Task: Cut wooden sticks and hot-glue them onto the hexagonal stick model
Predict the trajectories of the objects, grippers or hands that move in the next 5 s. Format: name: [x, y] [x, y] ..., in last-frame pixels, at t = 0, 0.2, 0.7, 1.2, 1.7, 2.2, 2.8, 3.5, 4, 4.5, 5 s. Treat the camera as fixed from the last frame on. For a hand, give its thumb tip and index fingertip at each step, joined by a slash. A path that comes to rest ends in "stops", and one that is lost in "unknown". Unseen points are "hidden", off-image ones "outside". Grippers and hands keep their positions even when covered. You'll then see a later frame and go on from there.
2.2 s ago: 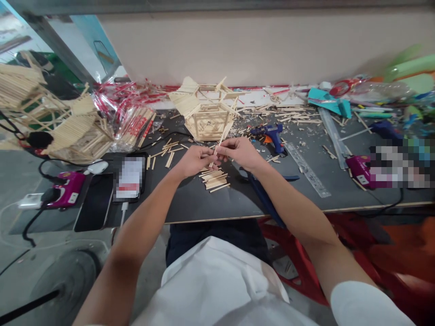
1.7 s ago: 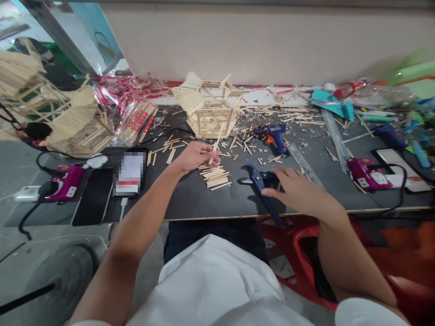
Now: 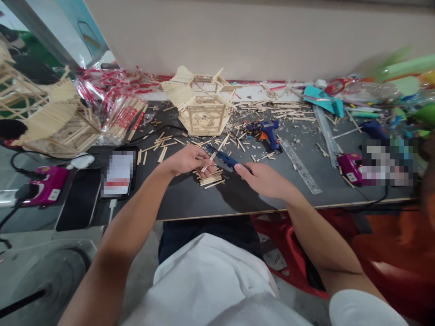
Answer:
blue cutting pliers: [230, 161] [228, 161] [228, 160] [233, 164] [256, 171] [257, 171] [267, 171] stops
long wooden stick: hidden hidden hidden hidden hidden hidden hidden [184, 137] [192, 122] [212, 126] [206, 126]
long wooden stick: hidden hidden hidden hidden hidden hidden [177, 164] [179, 182] stops
left hand: [218, 166]/[214, 169] [219, 167]/[213, 170] [220, 167]/[212, 169] [208, 161]/[204, 168] [199, 158]/[198, 162] [202, 156]/[202, 161] [185, 159]/[180, 159] [184, 115]/[177, 124] [204, 134]/[200, 140] [205, 153]/[203, 155] [204, 153]/[202, 155]
right hand: [232, 165]/[243, 180] [232, 164]/[241, 179] [232, 166]/[240, 178] [239, 171]/[247, 179] [256, 179]/[269, 167] [256, 180]/[270, 165] [266, 179]/[278, 166] [206, 149]/[205, 149] [205, 137]/[212, 144] [203, 145]/[205, 148] [203, 146]/[203, 148]

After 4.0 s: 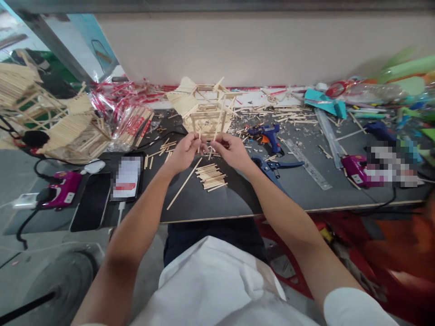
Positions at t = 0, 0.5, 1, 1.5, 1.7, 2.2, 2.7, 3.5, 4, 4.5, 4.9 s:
blue cutting pliers: [272, 172] [272, 172] [272, 172] [272, 172] [272, 172] [272, 172] [272, 172] [269, 173] [232, 161] [227, 160] [225, 160]
long wooden stick: [195, 129] [214, 132] [209, 132] [209, 130] [211, 128] [217, 124] [212, 121] [215, 126] [219, 135] stops
left hand: [207, 139]/[203, 145] [208, 157]/[206, 159] [207, 157]/[205, 159] [209, 156]/[207, 157] [212, 156]/[209, 157] [213, 154]/[211, 157] [213, 150]/[212, 155] [214, 154]/[212, 157] [214, 161]/[210, 164] stops
right hand: [208, 142]/[215, 148] [206, 150]/[208, 152] [206, 151]/[206, 152] [206, 149]/[206, 150] [206, 149]/[207, 150] [209, 146]/[211, 148] [233, 151]/[235, 147] [277, 185]/[274, 183] [230, 171]/[242, 175] [225, 170]/[238, 175] [225, 169]/[237, 175]

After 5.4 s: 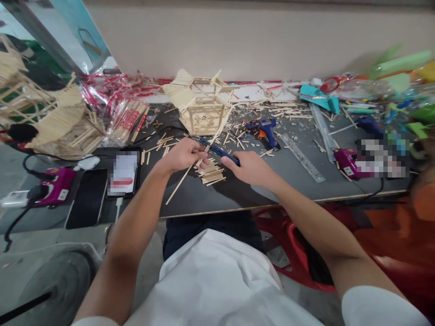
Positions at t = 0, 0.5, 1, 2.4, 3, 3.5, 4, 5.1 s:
blue cutting pliers: [220, 151] [218, 150] [228, 157] [283, 165] stops
medium wooden stick: hidden hidden hidden [225, 134] [228, 129] [215, 135] [208, 138] [207, 138]
left hand: [209, 156]/[207, 163] [207, 156]/[207, 161] [205, 158]/[201, 165] [208, 148]/[207, 151] [209, 149]/[210, 150] [208, 150]/[207, 150] [209, 152]/[204, 151] [208, 150]/[203, 155]
right hand: [219, 159]/[234, 169] [220, 157]/[232, 168] [234, 165]/[243, 171] [217, 139]/[224, 144] [227, 137]/[226, 142] [209, 145]/[213, 147] [204, 149]/[210, 150] [202, 144]/[206, 148]

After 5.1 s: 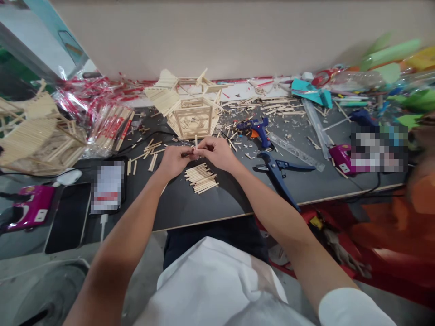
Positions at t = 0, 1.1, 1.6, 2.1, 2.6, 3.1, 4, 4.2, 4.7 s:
blue cutting pliers: [275, 170] [275, 170] [275, 170] [279, 176] [281, 182] [234, 166] [217, 166] stops
medium wooden stick: [196, 143] [200, 134] [197, 136] [202, 143] [201, 151] [207, 153] stops
left hand: [198, 156]/[194, 161] [204, 153]/[201, 157] [201, 151]/[199, 158] [209, 160]/[204, 165] [209, 162]/[204, 167] [212, 173]/[206, 173] [209, 175]/[204, 177] stops
right hand: [191, 150]/[196, 153] [192, 146]/[200, 149] [226, 164]/[226, 159] [280, 194]/[287, 160] [284, 189]/[287, 186] [233, 175]/[251, 181] [217, 170]/[238, 177] stops

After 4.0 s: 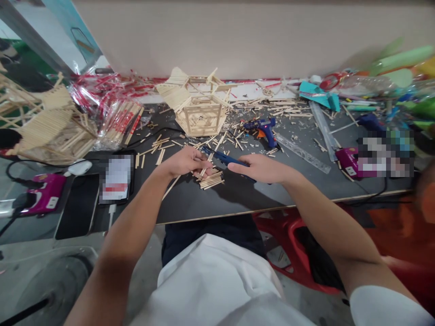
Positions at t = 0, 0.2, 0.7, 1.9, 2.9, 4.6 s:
blue cutting pliers: [227, 159] [227, 160] [224, 160] [229, 158] [294, 163] hidden
left hand: [216, 170]/[210, 173] [215, 170]/[210, 173] [215, 171]/[209, 173] [216, 168]/[209, 173] [202, 159]/[199, 162] [204, 147]/[203, 146]
right hand: [224, 165]/[244, 174] [223, 166]/[244, 174] [224, 166]/[243, 175] [228, 166]/[238, 174] [291, 172]/[310, 165] [253, 158]/[239, 150]

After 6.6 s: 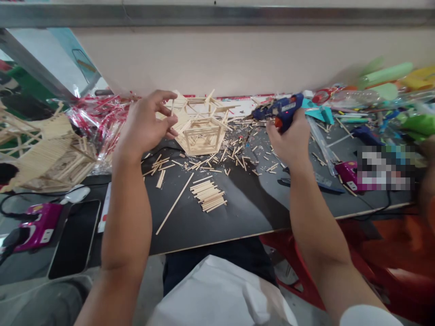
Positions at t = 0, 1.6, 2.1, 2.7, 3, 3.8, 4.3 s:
blue hot glue gun: [283, 110] [213, 97] [219, 91] [216, 91] [216, 91] [217, 91] [225, 87]
short wooden stick: [172, 109] [174, 110] [172, 113] [171, 116] [185, 122] [189, 124] [192, 128]
left hand: [174, 121]/[178, 97] [189, 126]/[175, 93] unknown
right hand: [269, 122]/[276, 112] [217, 110]/[222, 104] [217, 104]/[222, 100] [216, 103]/[215, 94] [217, 102]/[215, 96] [226, 104]/[218, 94] [231, 102]/[226, 89]

